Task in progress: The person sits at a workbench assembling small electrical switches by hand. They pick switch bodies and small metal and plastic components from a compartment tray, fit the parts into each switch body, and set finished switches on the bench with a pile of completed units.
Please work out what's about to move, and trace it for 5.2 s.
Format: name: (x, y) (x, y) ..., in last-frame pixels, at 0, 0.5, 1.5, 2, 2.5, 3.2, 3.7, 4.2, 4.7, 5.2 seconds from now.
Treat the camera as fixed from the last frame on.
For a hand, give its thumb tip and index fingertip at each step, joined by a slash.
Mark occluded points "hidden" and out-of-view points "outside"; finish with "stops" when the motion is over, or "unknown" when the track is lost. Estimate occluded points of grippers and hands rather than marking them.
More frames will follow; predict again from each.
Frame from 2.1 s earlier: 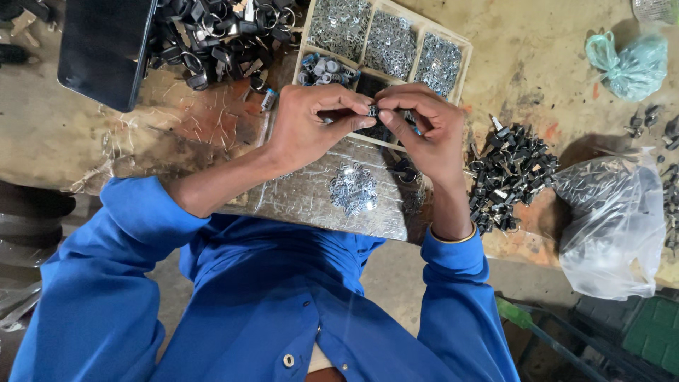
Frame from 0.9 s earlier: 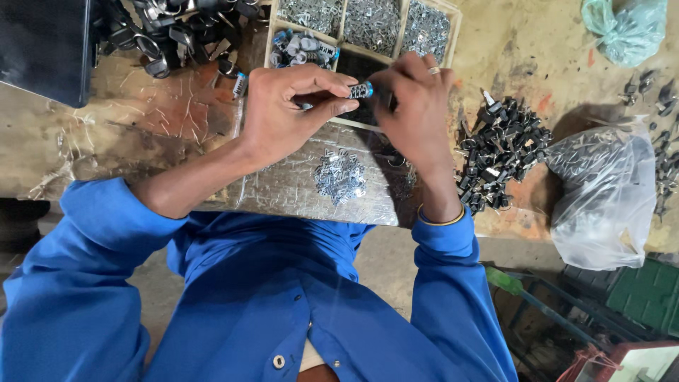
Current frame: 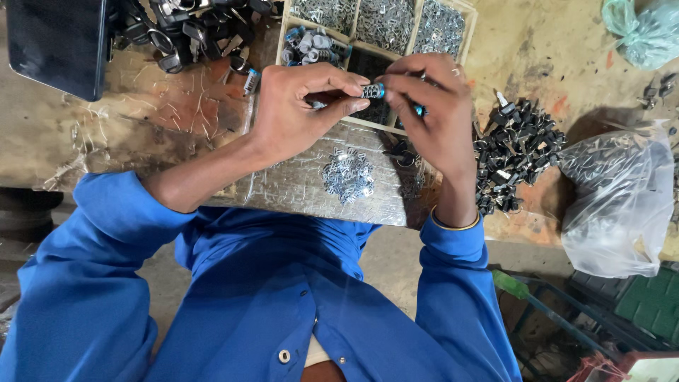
grey slotted cylinder with blue cap: (372, 91) (368, 93) (374, 88) (373, 89) (374, 85) (322, 209) (316, 210) (325, 210) stops
left hand: (361, 100)/(357, 89) (360, 102)/(356, 89) (362, 100)/(361, 87) (361, 98)/(359, 87) (362, 95)/(358, 83) (314, 217)/(304, 207) (312, 220)/(307, 208) (317, 220)/(312, 206) stops
right hand: (388, 95)/(388, 81) (378, 96)/(378, 85) (389, 84)/(394, 75) (398, 88)/(386, 61) (410, 160)/(415, 151) (344, 211)/(353, 203) (350, 225)/(362, 206) (351, 218)/(354, 211) (333, 220)/(346, 209) (350, 221)/(358, 210)

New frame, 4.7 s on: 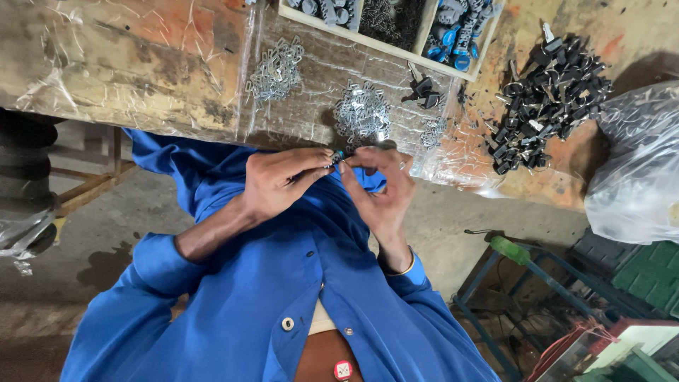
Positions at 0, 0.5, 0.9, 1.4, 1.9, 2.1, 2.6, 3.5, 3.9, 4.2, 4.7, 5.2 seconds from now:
grey slotted cylinder with blue cap: (334, 158) (333, 158) (333, 157) (337, 161) (330, 158) (330, 157) (329, 156) (330, 153) (322, 150) (276, 135) (281, 137) (295, 141)
left hand: (326, 169)/(325, 157) (326, 170)/(323, 155) (328, 169)/(323, 153) (329, 176)/(327, 167) (325, 171)/(318, 157) (324, 171)/(317, 157) (324, 170)/(317, 155) (324, 165)/(320, 150) (315, 163)/(310, 150) (274, 148)/(261, 135) (278, 151)/(268, 133) (290, 154)/(282, 139)
right hand: (343, 169)/(358, 157) (361, 171)/(371, 159) (346, 170)/(359, 162) (343, 177)/(349, 168) (379, 164)/(397, 147) (376, 173)/(402, 147) (377, 175)/(403, 152) (341, 163)/(357, 154) (337, 156)/(335, 143) (299, 117)/(303, 79) (310, 153)/(326, 110) (312, 163)/(333, 126)

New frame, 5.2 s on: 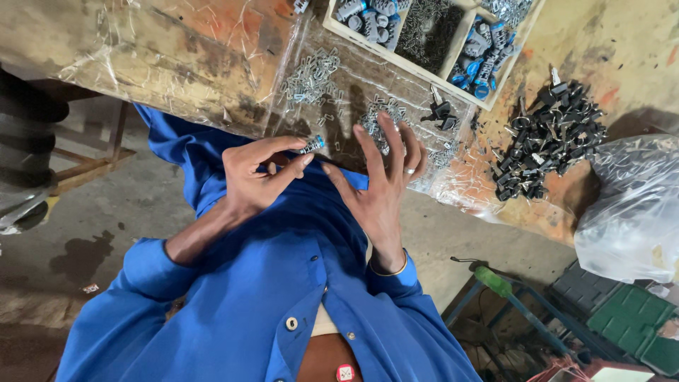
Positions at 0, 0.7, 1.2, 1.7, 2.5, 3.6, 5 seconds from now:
grey slotted cylinder with blue cap: (312, 145) (324, 146) (328, 146) (317, 142) (322, 142) (319, 142) (348, 165)
left hand: (305, 157)/(300, 141) (319, 159)/(316, 142) (318, 161)/(317, 145) (311, 154)/(307, 140) (315, 156)/(312, 139) (314, 154)/(309, 139) (349, 175)/(351, 147)
right hand: (327, 168)/(351, 136) (346, 155)/(351, 153) (336, 160)/(356, 147) (336, 151)/(348, 123) (333, 156)/(343, 151) (330, 165)/(333, 160) (430, 136)/(450, 123)

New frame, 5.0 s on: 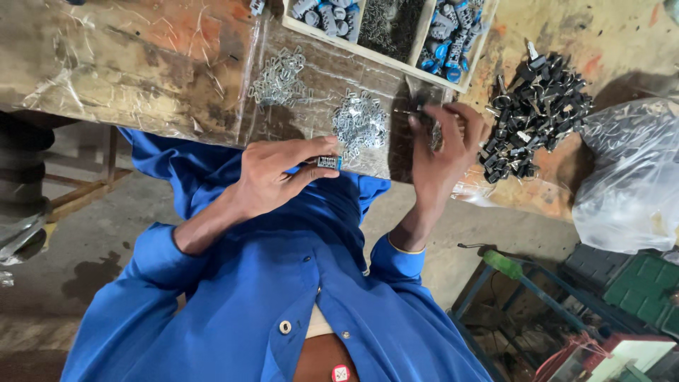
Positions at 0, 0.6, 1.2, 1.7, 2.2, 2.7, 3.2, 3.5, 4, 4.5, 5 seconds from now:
grey slotted cylinder with blue cap: hidden hidden hidden hidden hidden hidden hidden (434, 30) (388, 8) stops
black-headed key set: (423, 109) (430, 160) (350, 158) (507, 90) (501, 109) (496, 146) (417, 105) stops
left hand: (332, 172)/(329, 145) (326, 158)/(328, 143) (330, 164)/(330, 149) (334, 187)/(330, 168) (347, 178)/(349, 167) (410, 66)/(417, 48) (418, 36)/(436, 23) (427, 44)/(446, 21) (377, 24)/outside (375, 20)/outside (377, 26)/outside
right hand: (412, 125)/(430, 109) (428, 161)/(442, 172) (345, 165)/(355, 155) (506, 94)/(518, 98) (494, 114)/(505, 102) (482, 133)/(490, 149) (416, 112)/(431, 101) (426, 91)/(436, 80) (378, 31)/(386, 14) (400, 19)/(412, 11) (411, 8)/(407, 1)

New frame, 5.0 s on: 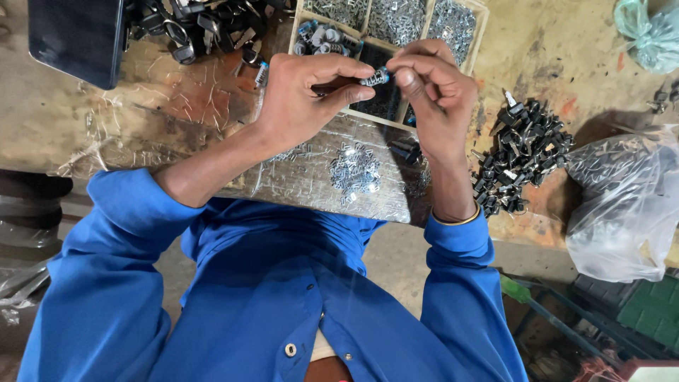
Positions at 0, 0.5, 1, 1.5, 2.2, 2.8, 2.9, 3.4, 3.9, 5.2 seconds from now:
grey slotted cylinder with blue cap: (376, 77) (377, 80) (372, 82) (371, 84) (367, 86) (365, 88) (371, 83) (376, 79) (372, 84) (375, 84)
left hand: (367, 90)/(368, 69) (367, 92)/(364, 75) (369, 94)/(364, 78) (367, 93)/(359, 80) (367, 92)/(361, 79) (366, 93)/(359, 80) (367, 90)/(362, 77) (364, 87)/(365, 70) (365, 91)/(367, 70) (362, 89)/(363, 76)
right hand: (396, 73)/(392, 68) (400, 72)/(403, 64) (389, 80)/(384, 71) (383, 84)/(383, 70) (378, 87)/(379, 75) (374, 92)/(370, 82) (383, 86)/(382, 74) (398, 78)/(401, 74) (387, 83)/(388, 71) (389, 77)/(396, 69)

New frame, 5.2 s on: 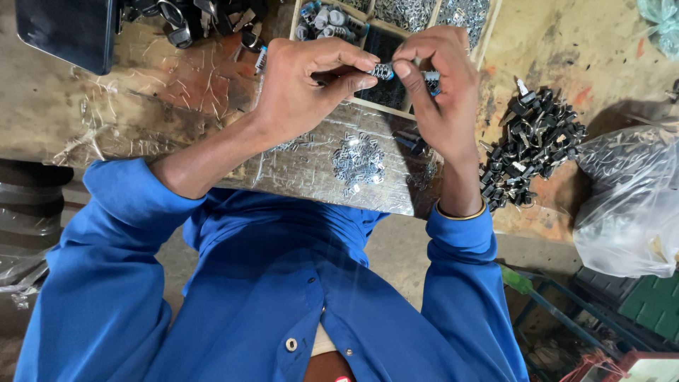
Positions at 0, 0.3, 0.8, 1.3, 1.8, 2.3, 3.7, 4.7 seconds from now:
grey slotted cylinder with blue cap: (381, 71) (381, 71) (380, 68) (377, 70) (382, 70) (385, 66) (325, 195) (316, 192)
left hand: (367, 76)/(368, 62) (367, 76)/(368, 62) (368, 76)/(367, 62) (368, 79)/(366, 65) (367, 78)/(364, 66) (369, 73)/(366, 60) (317, 207)/(314, 191) (311, 203)/(307, 188)
right hand: (396, 63)/(404, 55) (393, 66)/(401, 59) (395, 65)/(401, 60) (389, 70)/(395, 62) (422, 49)/(420, 29) (421, 116)/(426, 109) (355, 208)/(360, 200) (326, 197)/(324, 183)

